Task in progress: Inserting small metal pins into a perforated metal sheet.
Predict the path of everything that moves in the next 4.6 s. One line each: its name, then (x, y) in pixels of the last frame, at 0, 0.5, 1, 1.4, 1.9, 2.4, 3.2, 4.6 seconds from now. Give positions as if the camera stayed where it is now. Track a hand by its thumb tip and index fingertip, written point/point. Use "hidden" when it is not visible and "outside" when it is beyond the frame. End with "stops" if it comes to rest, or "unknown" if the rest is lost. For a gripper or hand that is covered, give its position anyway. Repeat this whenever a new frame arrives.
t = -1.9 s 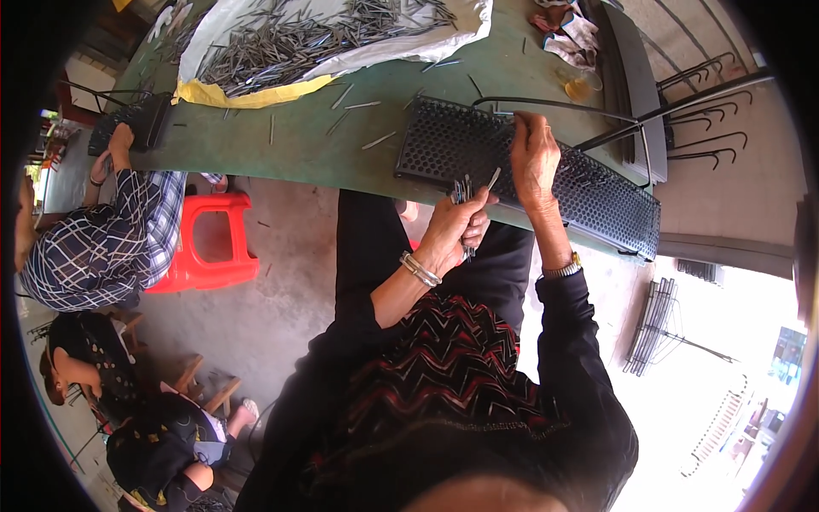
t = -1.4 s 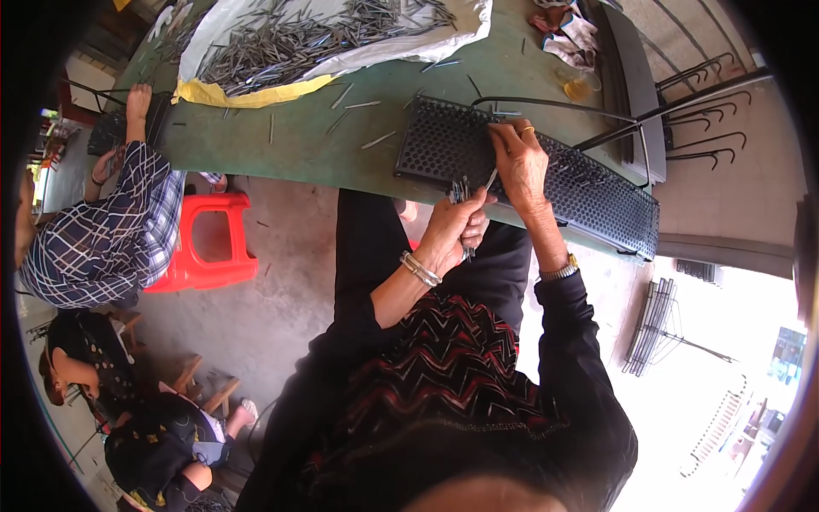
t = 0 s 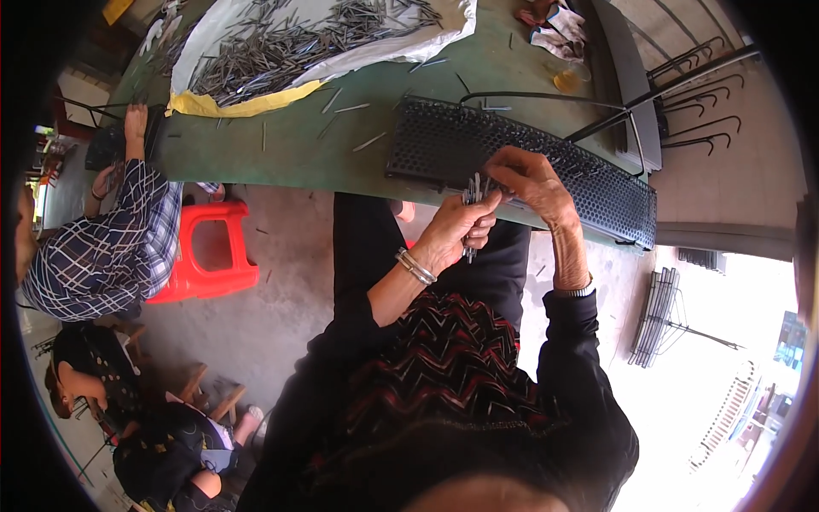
small metal pin: hidden hidden hidden (488, 192) (514, 134) hidden hidden hidden
left hand: (497, 192)/(507, 205) (496, 185)/(508, 204) (497, 190)/(508, 208) (504, 200)/(514, 216) (500, 191)/(508, 208) (496, 193)/(504, 205) (492, 197)/(502, 208) (493, 179)/(499, 187)
right hand: (494, 171)/(491, 169) (515, 118)/(523, 118) (501, 126)/(505, 121) (494, 183)/(489, 182) (536, 122)/(538, 123) (528, 121)/(533, 121) (507, 131)/(507, 126) (511, 170)/(498, 170)

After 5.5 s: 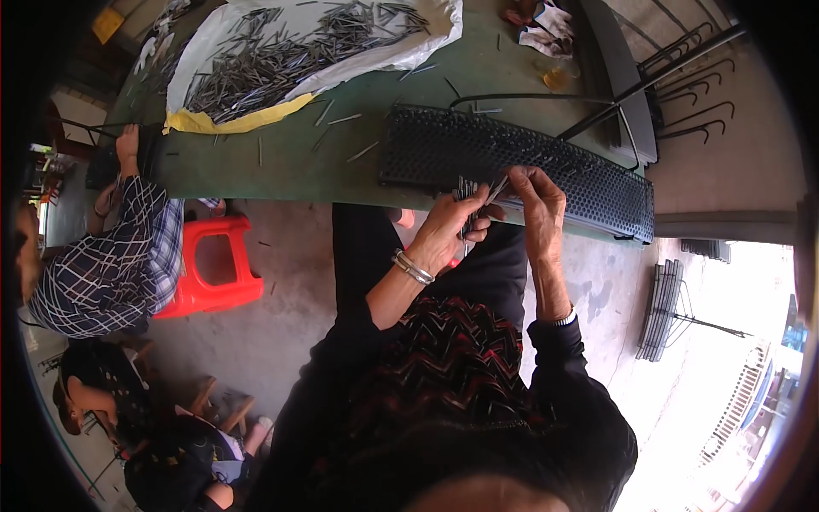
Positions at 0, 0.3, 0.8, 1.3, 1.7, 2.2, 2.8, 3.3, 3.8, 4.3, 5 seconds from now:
left hand: (486, 183)/(495, 201) (485, 180)/(495, 195) (472, 179)/(490, 184) (494, 201)/(500, 209) (482, 186)/(490, 195) (487, 194)/(494, 206) (483, 203)/(488, 215) (484, 195)/(490, 205) stops
right hand: (515, 171)/(508, 175) (517, 182)/(519, 174) (484, 221)/(480, 202) (500, 182)/(497, 179) (508, 201)/(509, 186) (500, 196)/(502, 192) (523, 138)/(528, 134) (496, 191)/(499, 185) (537, 138)/(540, 139) (499, 187)/(502, 176) (526, 145)/(530, 143)

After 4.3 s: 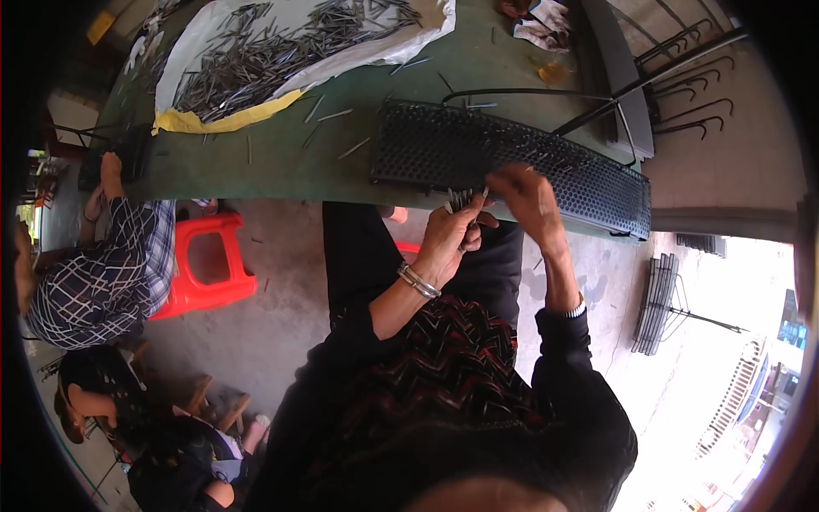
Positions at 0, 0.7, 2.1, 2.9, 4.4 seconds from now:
bundle of small metal pins: (459, 204) (464, 205) (470, 215) (470, 216) (479, 210)
left hand: (480, 194)/(489, 207) (482, 197)/(490, 201) (481, 196)/(492, 205) (483, 198)/(493, 204) (497, 198)/(508, 205)
right hand: (494, 185)/(497, 173) (522, 141)/(526, 140) (538, 143)/(542, 146) (530, 140)/(534, 137) (548, 150)/(549, 145)

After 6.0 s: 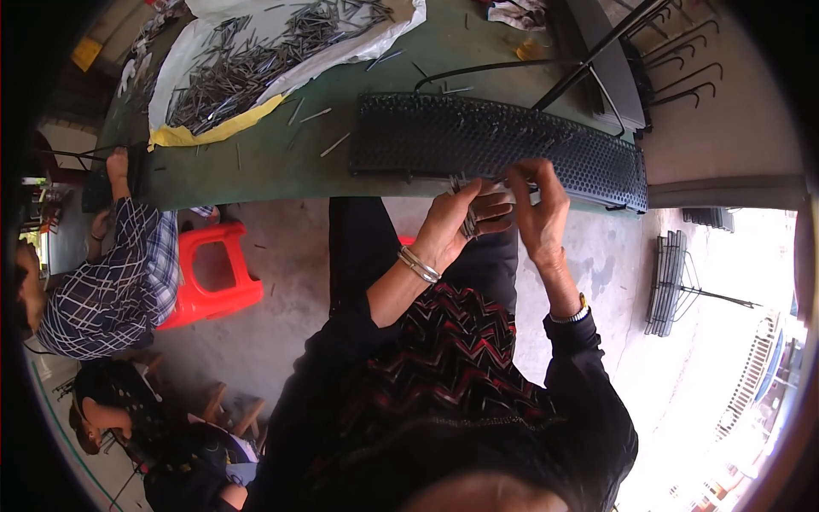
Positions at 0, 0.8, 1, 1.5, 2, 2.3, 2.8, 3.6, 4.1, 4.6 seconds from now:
bundle of small metal pins: (467, 205) (467, 191) (463, 187) (481, 207) (474, 189) (473, 189) (479, 197) (472, 184) (480, 191) (475, 193)
small metal pin: hidden (507, 179) (504, 175) (530, 141) (527, 137) hidden hidden hidden hidden hidden
left hand: (477, 178)/(494, 184) (493, 182)/(501, 191) (492, 177)/(498, 185) (495, 188)/(505, 197) (488, 183)/(497, 198) (491, 182)/(501, 192) (506, 191)/(513, 204) (483, 164)/(492, 178) (504, 190)/(508, 200) (497, 188)/(503, 199)
right hand: (509, 180)/(511, 172) (523, 166)/(523, 164) (524, 165)/(524, 164) (540, 130)/(540, 127) (530, 126)/(529, 120) (522, 132)/(522, 120) (508, 183)/(504, 187) (501, 200)/(495, 185) (514, 185)/(512, 189) (558, 142)/(556, 141)

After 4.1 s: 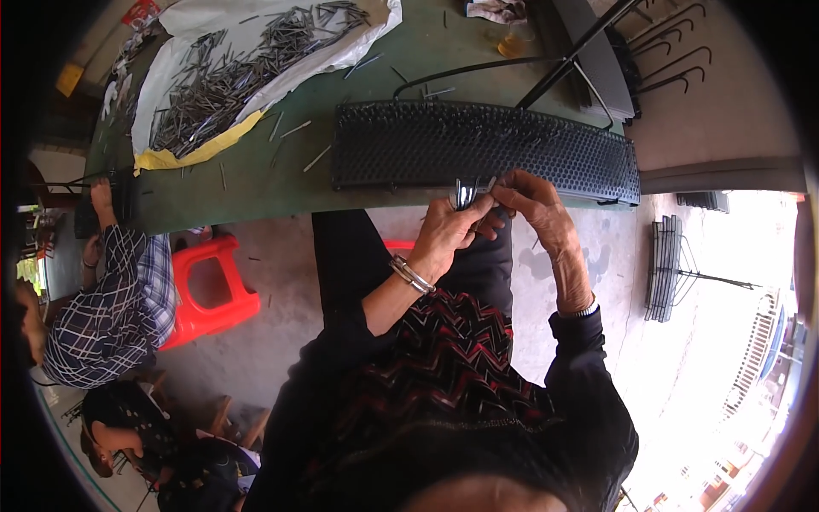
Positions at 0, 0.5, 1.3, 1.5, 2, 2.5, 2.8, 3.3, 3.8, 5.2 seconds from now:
right hand: (500, 189)/(498, 193) (544, 141)/(542, 139) (526, 132)/(525, 124) (523, 135)/(523, 126) (522, 137)/(522, 123) (515, 176)/(510, 174) (555, 136)/(557, 132) (539, 135)/(540, 128) (515, 170)/(513, 164) (492, 188)/(491, 184)

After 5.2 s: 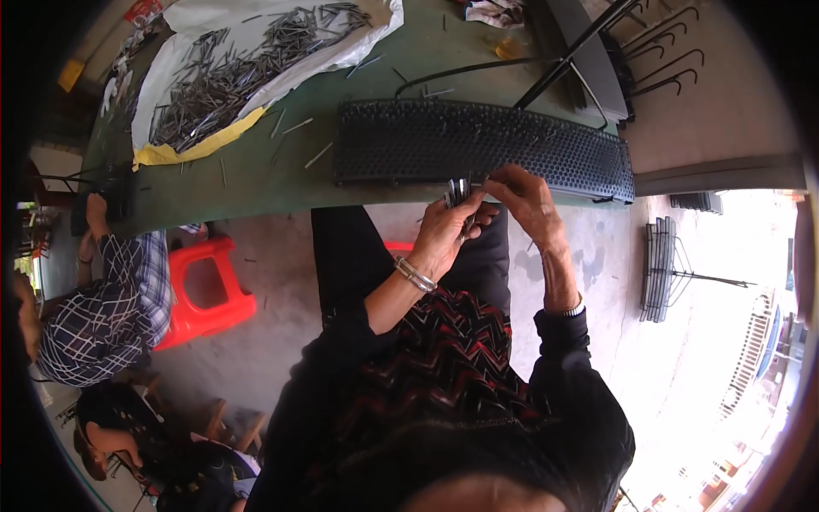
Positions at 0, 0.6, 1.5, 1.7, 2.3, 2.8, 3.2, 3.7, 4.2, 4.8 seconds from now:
bundle of small metal pins: (458, 197) (448, 193) (436, 188) (435, 188) (427, 190) (429, 189) (427, 189) (421, 195) stops
small metal pin: hidden hidden (460, 186) (460, 195) (483, 140) hidden hidden hidden hidden hidden
left hand: (478, 190)/(485, 197) (465, 184)/(477, 189) (453, 184)/(461, 201) (452, 182)/(463, 195) (438, 183)/(455, 188) (439, 181)/(457, 186) (442, 181)/(458, 184) (438, 182)/(458, 192) (433, 181)/(454, 192) (432, 180)/(448, 198)
right hand: (492, 185)/(491, 182) (494, 171)/(495, 166) (468, 177)/(468, 176) (471, 173)/(471, 171) (478, 120)/(482, 117) (465, 123)/(465, 118) (456, 153)/(458, 149) (446, 174)/(444, 173) (444, 169)/(442, 169) (460, 104)/(462, 102)

